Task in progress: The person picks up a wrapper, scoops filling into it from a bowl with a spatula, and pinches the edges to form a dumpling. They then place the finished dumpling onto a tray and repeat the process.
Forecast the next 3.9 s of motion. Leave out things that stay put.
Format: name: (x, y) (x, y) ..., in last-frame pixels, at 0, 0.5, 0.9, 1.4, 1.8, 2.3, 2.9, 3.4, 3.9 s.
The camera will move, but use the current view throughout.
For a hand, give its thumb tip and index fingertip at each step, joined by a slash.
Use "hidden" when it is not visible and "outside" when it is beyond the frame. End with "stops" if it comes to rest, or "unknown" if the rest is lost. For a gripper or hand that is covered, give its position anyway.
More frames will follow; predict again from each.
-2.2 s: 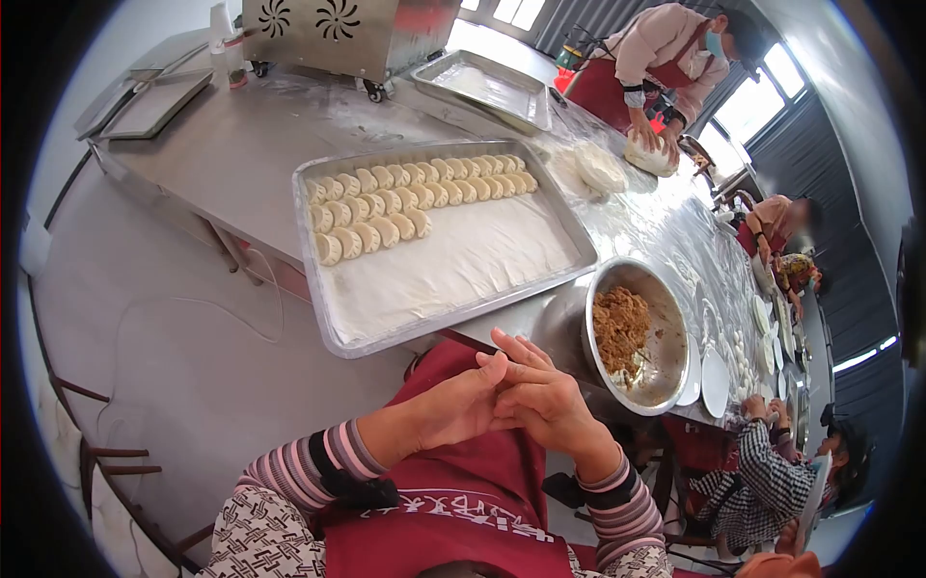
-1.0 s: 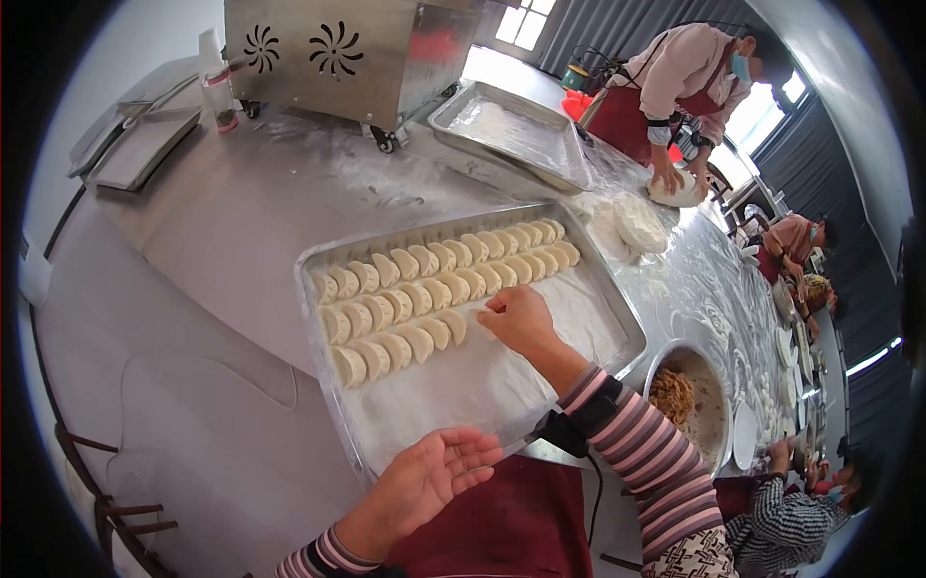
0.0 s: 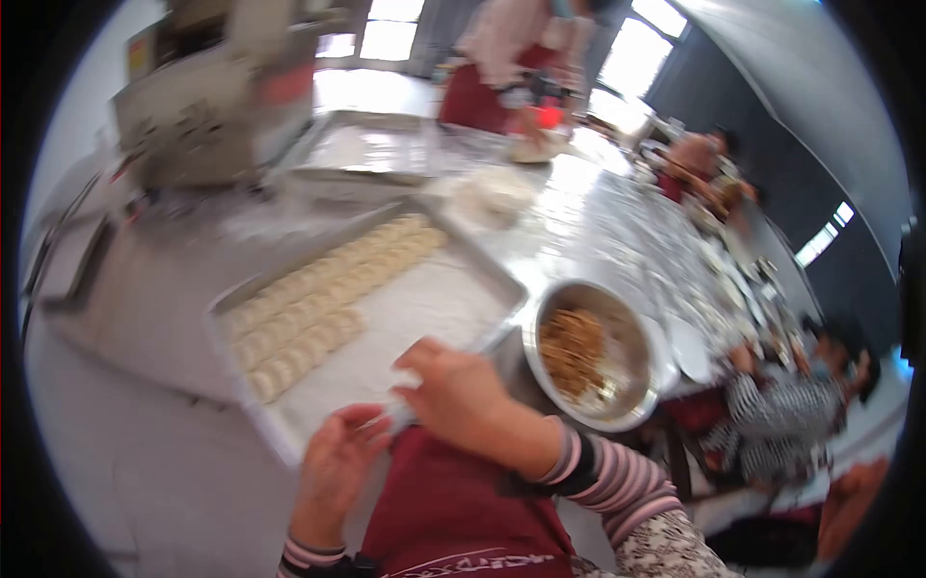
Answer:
round dumpling wrapper: hidden hidden (656, 352) (656, 352) (656, 358) (656, 365) (666, 365) (684, 349) (581, 396)
left hand: (331, 418)/(362, 411) (437, 439)/(461, 435) (503, 432)/(520, 434) (540, 430)/(546, 433) (528, 429)/(534, 432) (517, 437)/(522, 435) (523, 440)/(524, 435) (557, 441)/(560, 435) (544, 374)/(554, 363)
right hand: (401, 389)/(402, 368) (640, 447)/(642, 443) (669, 434)/(670, 432) (640, 344)/(646, 336) (628, 344)/(630, 331) (653, 353)/(651, 350) (658, 362)/(656, 360) (676, 339)/(674, 338) (580, 413)/(578, 391)

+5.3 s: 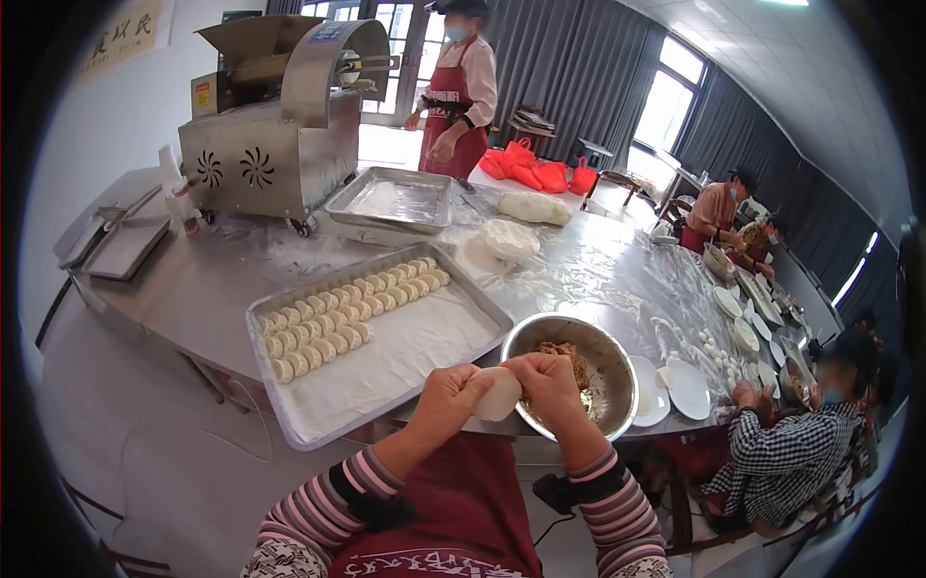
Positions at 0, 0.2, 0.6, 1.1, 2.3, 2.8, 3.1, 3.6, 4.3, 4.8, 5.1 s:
round dumpling wrapper: (493, 393) (495, 391) (496, 404) (454, 399) (475, 444) (476, 444) (477, 444) (513, 412) stops
flat metal spatula: hidden hidden hidden (572, 394) (596, 389) (591, 386) (585, 388) (580, 392) (541, 439) (573, 393) (570, 386)
left hand: (487, 376)/(492, 387) (489, 376)/(495, 381) (497, 391)/(503, 395) (450, 391)/(456, 391) (480, 434)/(487, 432) (478, 433)/(486, 427) (477, 429)/(487, 427) (494, 382)/(521, 392) (484, 379)/(518, 386) (486, 383)/(515, 391) (484, 383)/(516, 393)
right hand: (505, 368)/(501, 371) (509, 376)/(507, 377) (507, 388)/(509, 385) (592, 409)/(590, 393) (613, 379)/(609, 381) (601, 377)/(596, 379) (597, 375)/(594, 379) (608, 380)/(599, 381) (560, 469)/(563, 462) (592, 385)/(587, 384) (586, 377)/(581, 378)

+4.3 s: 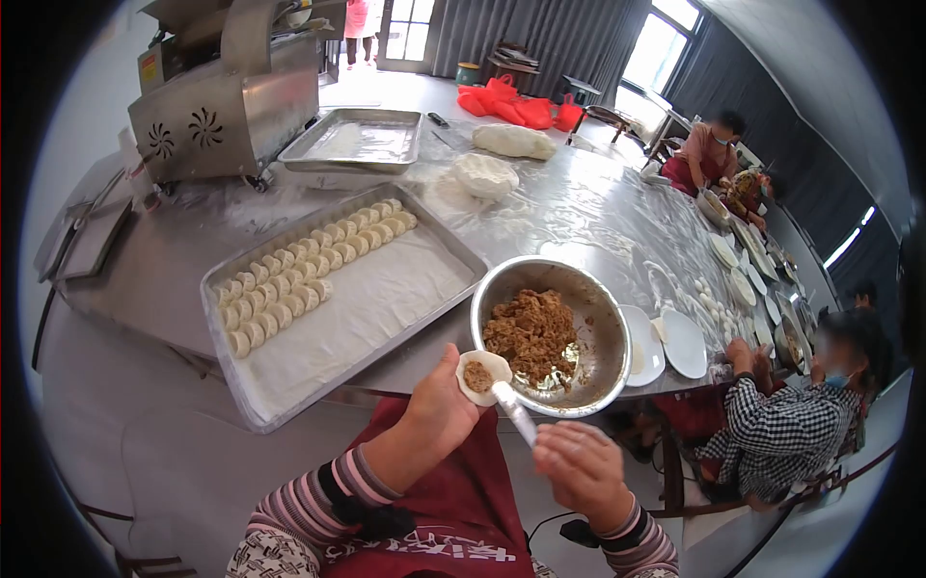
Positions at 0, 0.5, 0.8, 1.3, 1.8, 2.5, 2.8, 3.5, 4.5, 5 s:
round dumpling wrapper: (483, 377) (478, 382) (479, 381) (480, 377) (481, 384) (496, 383) (493, 392) (489, 397) (481, 393) (422, 426)
flat metal spatula: (518, 415) (559, 350) (555, 342) (550, 347) (528, 396) (575, 330) (558, 372) (546, 380) (555, 369) (557, 365)
left hand: (448, 343)/(491, 349) (450, 349)/(487, 357) (448, 348)/(488, 357) (448, 344)/(488, 353) (452, 349)/(491, 357) (464, 343)/(508, 359) (467, 353)/(507, 366) (460, 356)/(503, 368) (447, 354)/(492, 368) (389, 400)/(428, 401)
right hand: (539, 459)/(542, 451) (579, 345)/(573, 343) (572, 335)/(566, 336) (599, 357)/(591, 355) (574, 423)/(572, 412) (592, 319)/(587, 320) (609, 357)/(597, 356) (589, 370)/(580, 368) (607, 360)/(597, 357) (550, 372)/(549, 376)

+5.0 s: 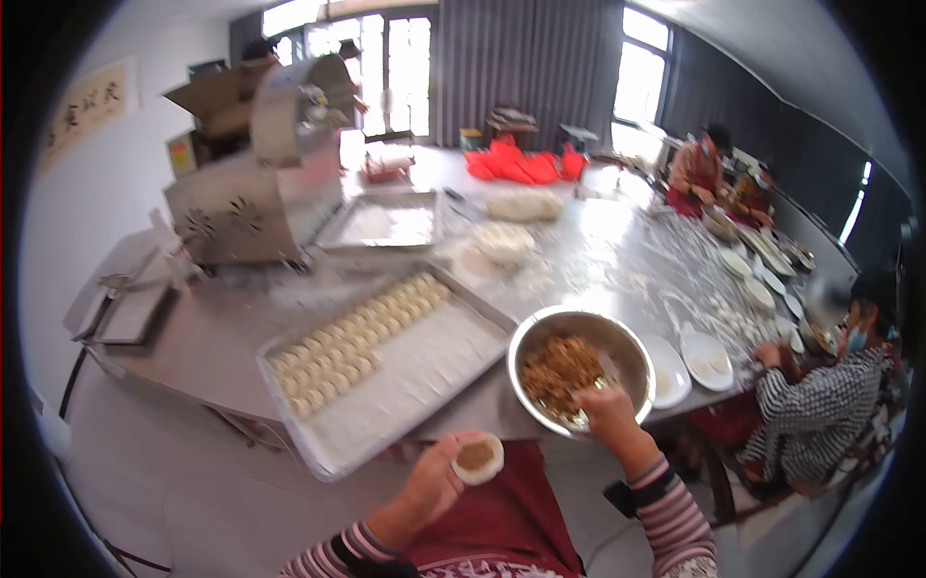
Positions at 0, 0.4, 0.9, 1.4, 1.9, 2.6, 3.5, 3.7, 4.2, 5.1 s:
round dumpling wrapper: (476, 457) (458, 476) (484, 476) (482, 468) (494, 477) (488, 475) (493, 478) (490, 475) (490, 477) (501, 479)
left hand: (447, 436)/(479, 436) (417, 450)/(461, 456) (444, 448)/(489, 453) (490, 481)/(491, 455) (501, 488)/(500, 457) (497, 482)/(493, 464) (502, 486)/(505, 465) (499, 480)/(494, 460) (497, 482)/(500, 461) (493, 481)/(502, 461)
right hand: (581, 402)/(581, 406) (510, 488)/(526, 443) (499, 496)/(502, 487) (495, 473)/(508, 450) (504, 483)/(504, 461) (506, 477)/(511, 470) (510, 475)/(514, 467) (513, 476)/(518, 471) (506, 479)/(510, 468) (507, 481)/(514, 470)

